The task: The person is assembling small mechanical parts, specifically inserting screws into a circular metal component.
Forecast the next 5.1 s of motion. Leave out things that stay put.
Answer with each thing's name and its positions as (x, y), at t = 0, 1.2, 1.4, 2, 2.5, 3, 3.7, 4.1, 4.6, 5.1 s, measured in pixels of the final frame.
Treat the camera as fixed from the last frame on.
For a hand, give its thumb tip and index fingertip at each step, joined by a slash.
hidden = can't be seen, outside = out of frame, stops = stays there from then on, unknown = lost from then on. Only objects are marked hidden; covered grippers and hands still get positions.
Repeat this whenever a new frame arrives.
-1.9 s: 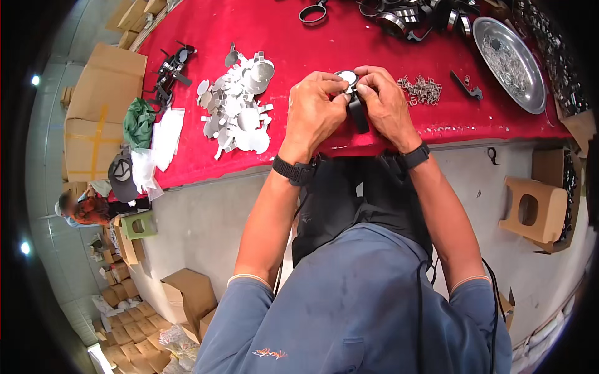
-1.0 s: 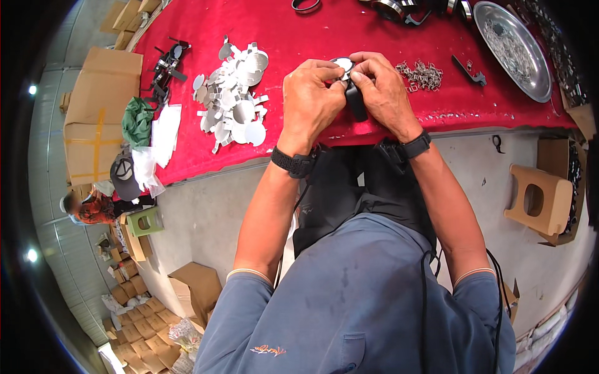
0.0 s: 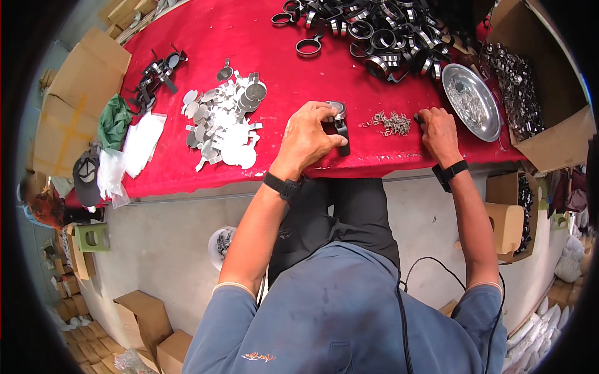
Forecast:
black handled ring with fitted metal lid: (336, 113) (337, 111) (339, 112) (152, 60) hidden hidden hidden hidden hidden hidden
black handled ring with steel band: (308, 47) (308, 47) (308, 47) (308, 47) (311, 50) (335, 140) (340, 110) stops
round metal lid with tab: (225, 73) (225, 73) (225, 73) (225, 73) (225, 73) (225, 73) (230, 72) (259, 81) (311, 119) (318, 132)
black curved handle tool: (418, 119) (349, 112) (357, 120) (434, 123) (431, 117) (425, 119) stops
left hand: (344, 140)/(334, 113) (343, 126)/(341, 110) (352, 134)/(344, 111) (170, 68)/(162, 49) (309, 66)/(309, 55) (321, 126)/(326, 125) (232, 76)/(217, 77) (252, 71)/(251, 68) (310, 128)/(295, 114) (318, 116)/(324, 113)
right hand: (426, 122)/(424, 110) (345, 120)/(355, 114) (360, 126)/(359, 118) (431, 125)/(434, 119) (424, 126)/(435, 111) (367, 152)/(368, 123) (343, 135)/(352, 132) (331, 118)/(336, 93) (362, 124)/(360, 116) (338, 126)/(332, 113)

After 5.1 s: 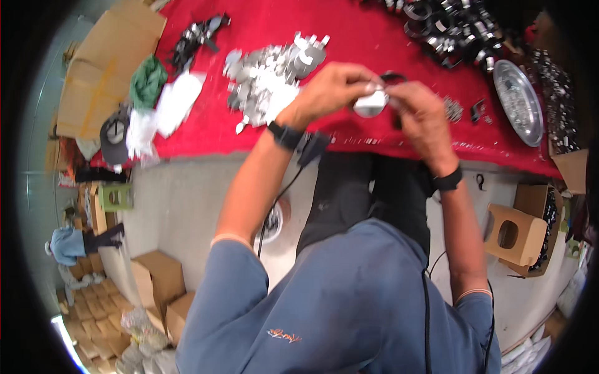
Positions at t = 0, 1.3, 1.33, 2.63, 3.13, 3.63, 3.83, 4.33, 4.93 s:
round metal lid with tab: (371, 104) (394, 84) (394, 83) (396, 85) (392, 87) stops
left hand: (373, 88)/(379, 86) (394, 94)/(384, 71) (394, 94)/(384, 71) (390, 97)/(388, 80) (385, 97)/(386, 82) (395, 120)/(394, 85) (393, 120)/(395, 87) (390, 118)/(391, 85) (392, 115)/(391, 84)
right hand: (394, 101)/(390, 87) (409, 91)/(411, 87) (409, 91)/(411, 87) (406, 94)/(407, 90) (405, 80)/(413, 81) (393, 85)/(395, 87) (414, 92)/(412, 95) (450, 128)/(450, 121) (420, 107)/(418, 103)

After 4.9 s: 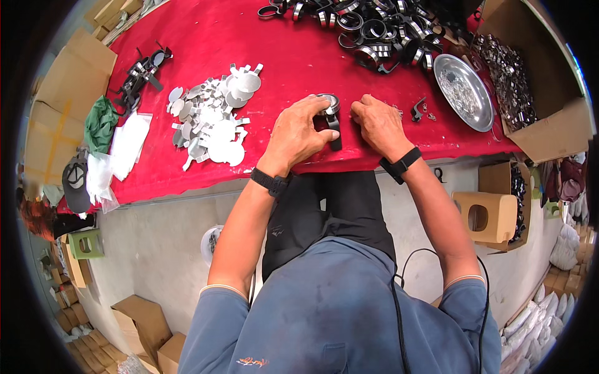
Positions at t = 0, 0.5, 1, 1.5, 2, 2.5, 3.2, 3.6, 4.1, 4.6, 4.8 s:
small metal pin: hidden hidden hidden hidden hidden hidden (456, 88) (433, 86) (347, 109) (331, 112) (330, 112)
left hand: (331, 131)/(326, 101) (333, 129)/(329, 102) (326, 114)/(326, 100) (324, 113)/(324, 102) (324, 113)/(327, 101) (320, 115)/(323, 100) (316, 115)/(319, 99) (321, 117)/(323, 100) stops
right hand: (360, 118)/(357, 114) (344, 115)/(340, 112) (340, 114)/(338, 110) (339, 111)/(337, 106) (429, 118)/(427, 110) (447, 104)/(447, 102) (456, 91)/(456, 87) (436, 88)/(433, 85) (353, 105)/(348, 106) (336, 109)/(333, 112) (336, 109)/(332, 113)

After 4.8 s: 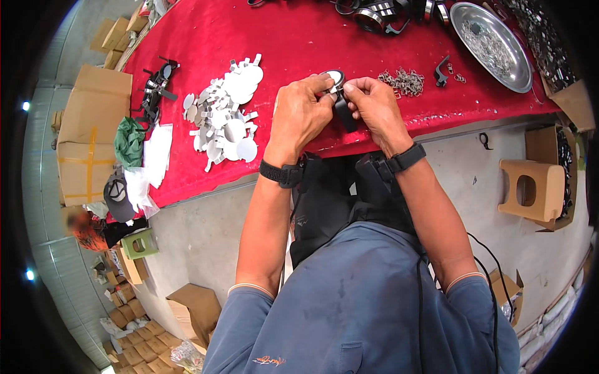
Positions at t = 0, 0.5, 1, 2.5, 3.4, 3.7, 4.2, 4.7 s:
black curved handle tool: (440, 72) (440, 72) (440, 72) (440, 72) (357, 79) (353, 81) (353, 88) (353, 81)
left hand: (329, 96)/(329, 78) (329, 94)/(333, 76) (331, 94)/(333, 77) (358, 112)/(336, 79) (362, 113)/(336, 78) (351, 103)/(337, 78) (353, 107)/(338, 76) (343, 100)/(333, 75)
right hand: (345, 84)/(343, 89) (344, 87)/(343, 89) (343, 100)/(341, 86) (445, 71)/(445, 67) (364, 90)/(362, 77) (348, 97)/(363, 84) (352, 95)/(362, 88) (357, 85)/(356, 79)

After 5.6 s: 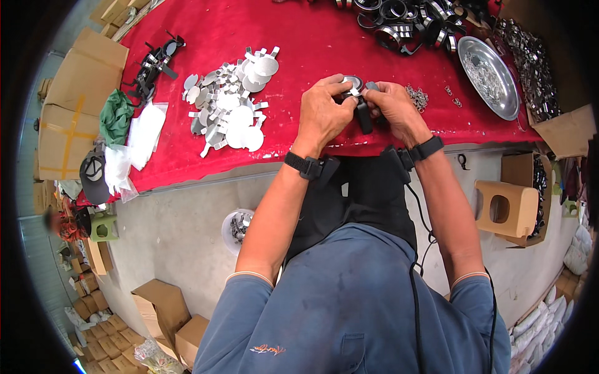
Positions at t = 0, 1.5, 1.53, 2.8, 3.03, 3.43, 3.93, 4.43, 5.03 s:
black handled ring with steel band: (353, 87) (367, 87) (367, 86) (361, 86) (333, 84) (149, 53) hidden hidden hidden
black handled ring with steel band: outside outside outside outside outside outside outside (288, 21) (348, 86)
round metal lid with tab: (351, 83) hidden hidden (360, 80) (332, 80) (149, 51) hidden hidden hidden
black curved handle tool: (372, 88) hidden hidden hidden hidden hidden (374, 112) (377, 108) (461, 89)
left hand: (353, 99)/(349, 83) (372, 101)/(367, 95) (373, 101)/(367, 95) (344, 139)/(352, 74) (322, 128)/(323, 73) (166, 53)/(150, 36) (275, 8)/outside (291, 35)/(282, 30) (347, 103)/(336, 97)
right hand: (363, 91)/(365, 99) (375, 86)/(390, 91) (376, 86)/(391, 90) (387, 103)/(385, 109) (373, 104)/(373, 107) (365, 108)/(369, 110) (372, 112)/(375, 94) (374, 107)/(377, 91) (418, 82)/(420, 78)

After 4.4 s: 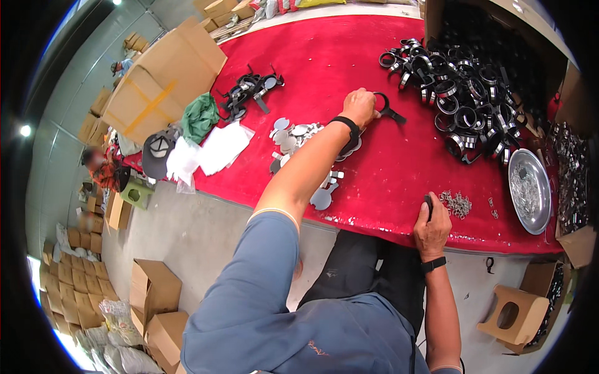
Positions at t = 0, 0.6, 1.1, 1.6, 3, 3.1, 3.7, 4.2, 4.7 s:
black handled ring with steel band: (378, 103) (411, 186) (411, 182) (421, 185) (421, 185) (421, 185) (415, 178) (418, 181) (421, 185)
round metal lid with tab: hidden hidden hidden hidden (405, 179) (407, 178) (418, 172) (421, 177) (424, 180)
black curved handle tool: (428, 206) (502, 201) stops
left hand: (377, 115)/(370, 107) (405, 196)/(399, 188) (354, 182)/(350, 176) (326, 158)/(320, 155) (406, 189)/(410, 190) (409, 190)/(413, 189) (413, 187)/(403, 158) (418, 190)/(413, 168) (417, 190)/(417, 172)
right hand: (426, 204)/(432, 191) (467, 191)/(470, 187) (416, 208)/(422, 202) (434, 209)/(444, 198) (413, 204)/(417, 195) (416, 203)/(420, 194) (429, 182)/(431, 176) (431, 186)/(433, 182) (430, 189)/(432, 187)

